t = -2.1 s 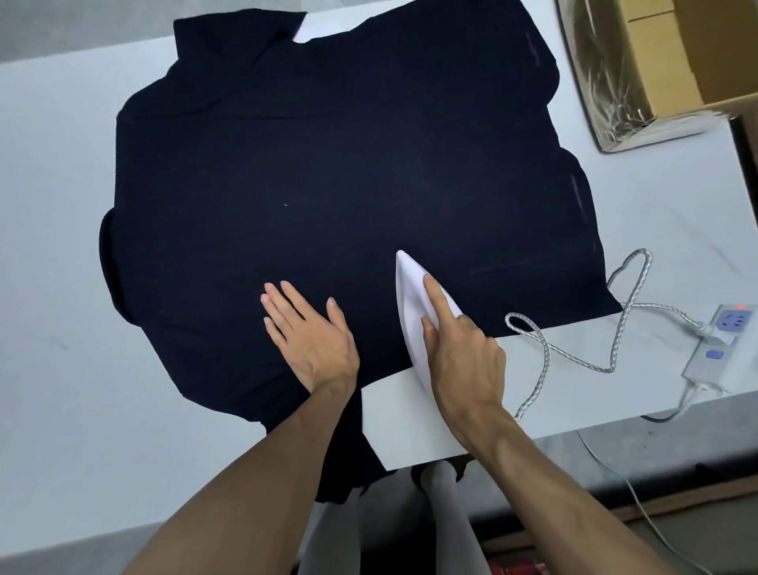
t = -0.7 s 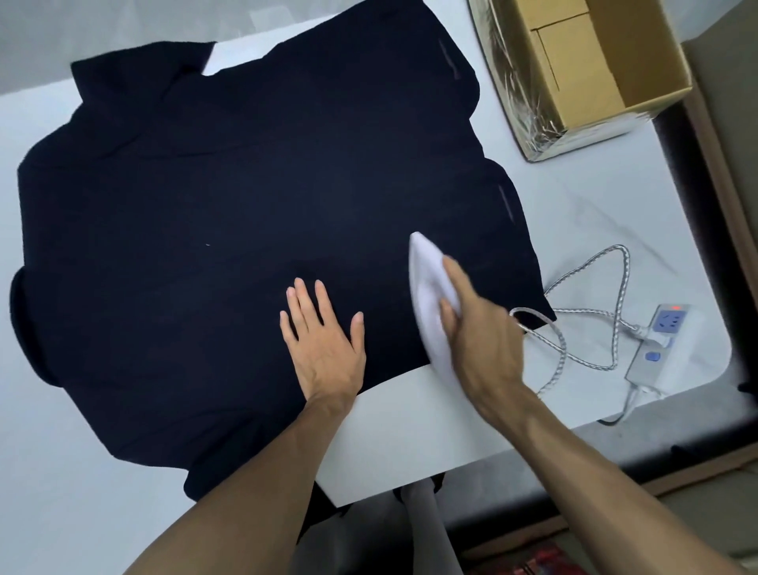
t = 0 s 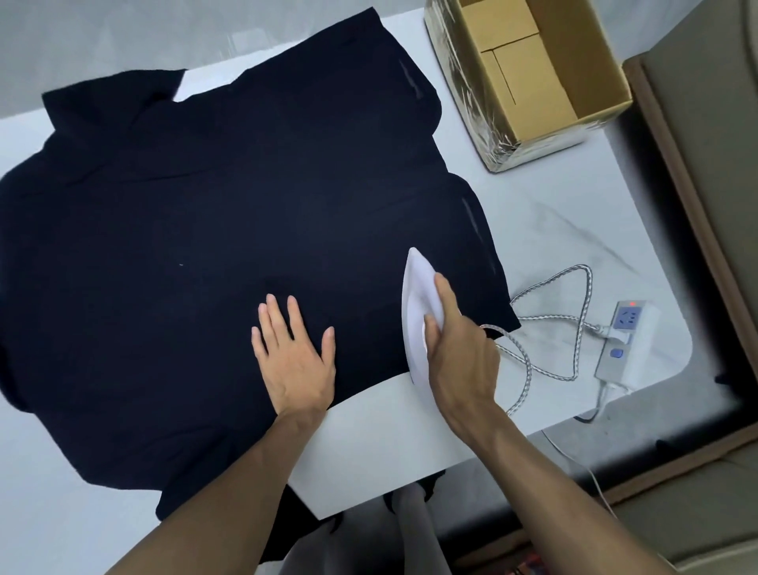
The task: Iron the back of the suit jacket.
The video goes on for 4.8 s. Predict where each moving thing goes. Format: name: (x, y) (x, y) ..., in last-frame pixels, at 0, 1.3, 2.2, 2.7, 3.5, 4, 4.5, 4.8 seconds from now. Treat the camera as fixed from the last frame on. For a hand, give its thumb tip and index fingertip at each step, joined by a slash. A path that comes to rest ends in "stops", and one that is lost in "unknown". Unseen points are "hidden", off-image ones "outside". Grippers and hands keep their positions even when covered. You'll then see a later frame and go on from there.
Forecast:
white electric iron: (429, 326) (457, 341) (465, 330) (471, 326) (361, 308) (402, 248) (395, 226) (395, 226)
navy suit jacket: (243, 243) (243, 243) (243, 243) (243, 243) (245, 244) (231, 256) (222, 259) (199, 269)
left hand: (321, 330)/(281, 305) (338, 338)/(310, 299) (338, 338)/(311, 300) (381, 385)/(379, 323) (177, 458)/(170, 471) (207, 460)/(205, 474) (179, 479)/(196, 460) (158, 472)/(173, 457)
right hand: (434, 315)/(446, 273) (460, 342)/(468, 293) (472, 325)/(474, 281) (484, 308)/(493, 265) (351, 289)/(354, 250) (402, 234)/(404, 211) (245, 428)/(259, 425) (254, 537)/(260, 526)

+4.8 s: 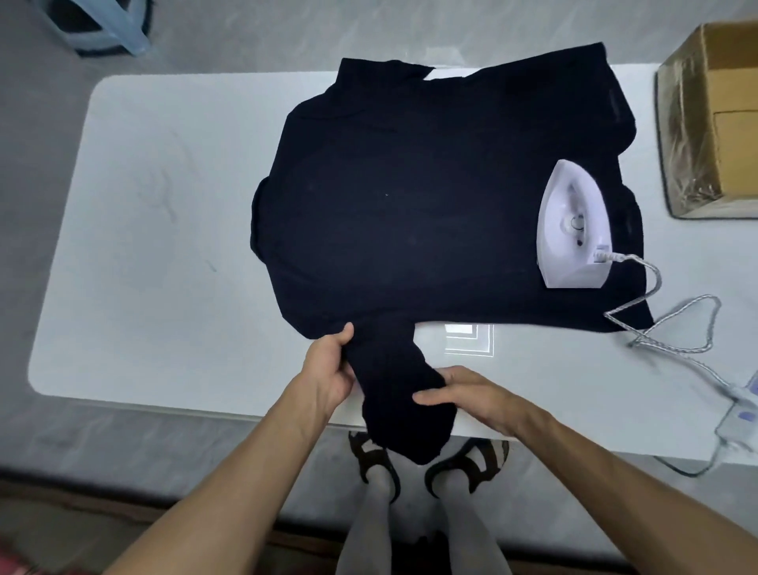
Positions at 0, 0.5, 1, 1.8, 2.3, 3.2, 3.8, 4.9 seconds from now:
white electric iron: (574, 229) (574, 229) (574, 229) (574, 229) (574, 229) (574, 229) (575, 227) (392, 314)
left hand: (358, 328)/(367, 324) (373, 341)/(356, 313) (430, 336)/(438, 318) (469, 367)/(464, 348) (464, 305)/(474, 290) (429, 326)/(404, 279) (444, 352)/(437, 296) (303, 287)/(315, 258)
right hand: (415, 395)/(409, 396) (514, 377)/(526, 342) (535, 362)/(542, 342) (563, 395)/(569, 401) (607, 378)/(617, 353) (481, 345)/(484, 307) (587, 206)/(592, 209) (358, 323)/(367, 308)

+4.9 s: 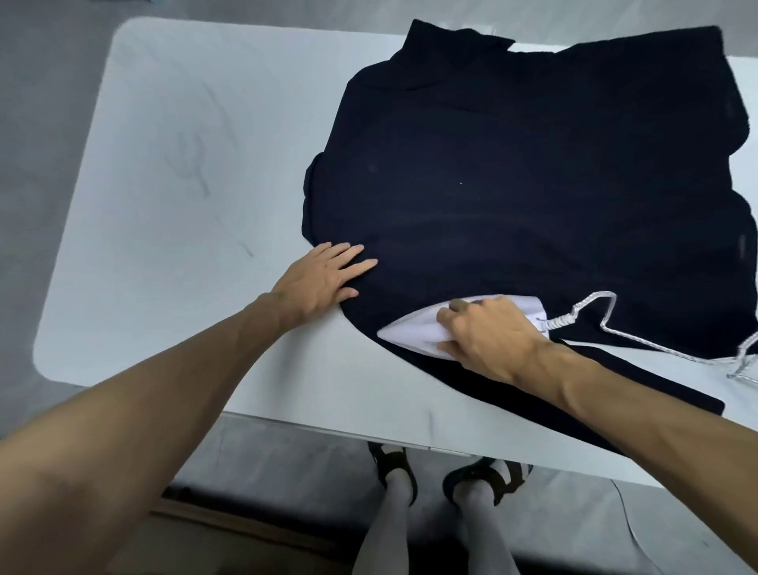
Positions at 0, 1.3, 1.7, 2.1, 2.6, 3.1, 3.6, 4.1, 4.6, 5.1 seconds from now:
white electric iron: (464, 326) (448, 340) (444, 333) (492, 355) (490, 360) (477, 374) (506, 382) (582, 386) (573, 383) (542, 382)
left hand: (357, 285)/(371, 252) (346, 284)/(375, 249) (342, 283)/(374, 251) (356, 279)/(380, 248) (401, 301)/(410, 259) (402, 298)/(410, 260) (428, 298)/(452, 278) (443, 303)/(459, 275) (442, 304)/(458, 275) (405, 306)/(413, 269)
right hand: (431, 336)/(438, 317) (416, 354)/(417, 337) (415, 344)/(416, 330) (471, 363)/(468, 349) (482, 369)/(473, 357) (452, 376)/(460, 367) (475, 378)/(489, 364) (560, 381)/(582, 375) (552, 373)/(567, 363) (509, 370)/(521, 358)

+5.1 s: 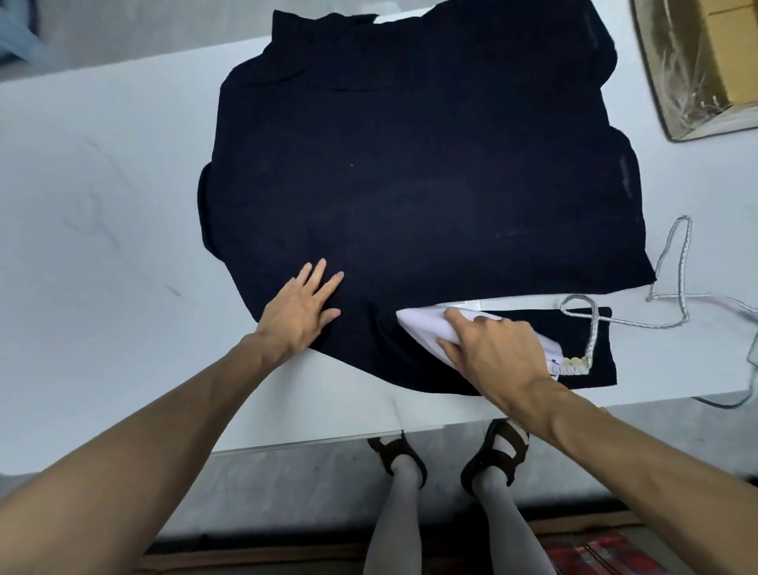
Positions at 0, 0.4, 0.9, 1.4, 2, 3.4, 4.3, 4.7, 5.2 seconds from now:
white electric iron: (478, 339) (514, 349) (419, 357) (418, 361) (489, 380) (486, 361) (534, 349) (577, 343) (591, 324)
left hand: (338, 302)/(338, 264) (337, 308)/(342, 265) (320, 300)/(332, 265) (319, 298)/(333, 263) (328, 306)/(334, 267) (436, 308)/(419, 273) (456, 331)/(450, 293) stops
right hand: (442, 337)/(452, 322) (486, 353)/(503, 337) (409, 364)/(398, 335) (386, 374)/(385, 338) (454, 383)/(454, 349) (485, 368)/(489, 313) (553, 336)/(585, 291) (609, 327)/(637, 294) (608, 300)/(652, 267)

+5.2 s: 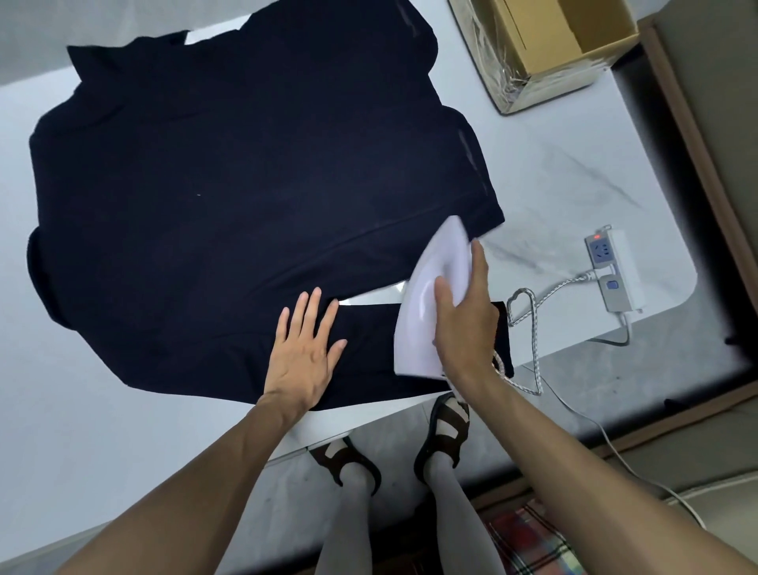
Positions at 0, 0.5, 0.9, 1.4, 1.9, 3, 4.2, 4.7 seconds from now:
white electric iron: (436, 305) (413, 306) (423, 327) (476, 326) (485, 323) (517, 328) (392, 254) (352, 257)
left hand: (337, 334)/(325, 297) (292, 339)/(285, 313) (314, 331)/(278, 302) (312, 331)/(278, 303) (360, 343)/(342, 308) (370, 340)/(352, 306) (325, 270)/(327, 234) (299, 267)/(295, 232)
right hand: (446, 278)/(477, 239) (398, 327)/(393, 303) (413, 340)/(410, 319) (465, 338)/(467, 323) (476, 336)/(476, 319) (510, 327)/(509, 314) (406, 224)/(426, 190) (348, 240)/(360, 195)

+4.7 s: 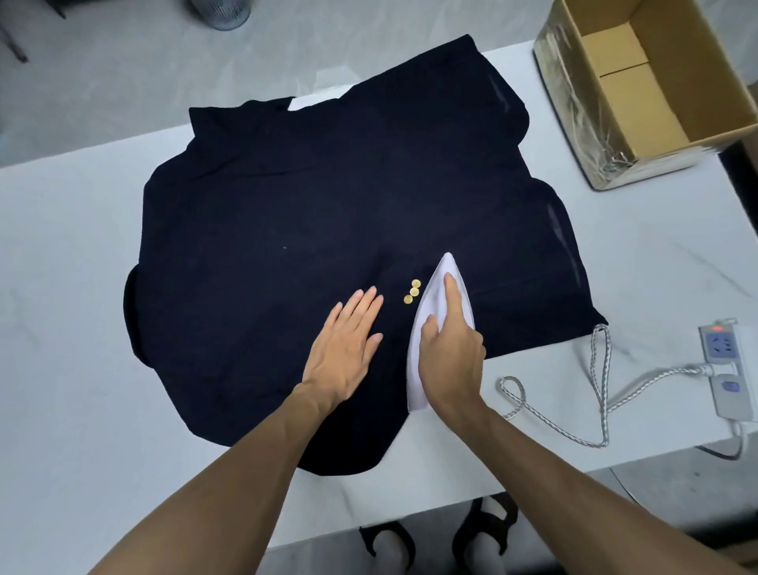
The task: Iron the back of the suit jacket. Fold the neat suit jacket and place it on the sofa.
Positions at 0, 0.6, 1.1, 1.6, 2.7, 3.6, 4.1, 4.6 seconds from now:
white electric iron: (439, 332) (427, 333) (432, 293) (428, 322) (437, 295) (587, 279) outside outside
left hand: (374, 329)/(373, 293) (365, 324)/(369, 293) (367, 326)/(367, 293) (366, 325)/(366, 292) (366, 325)/(365, 293) (411, 322)/(405, 299) (565, 301)/(539, 264) (551, 294)/(538, 277)
right hand: (437, 314)/(453, 269) (432, 321)/(452, 277) (435, 271)/(454, 233) (431, 302)/(450, 260) (445, 274)/(465, 233) (615, 270)/(607, 288) outside (755, 243)/outside

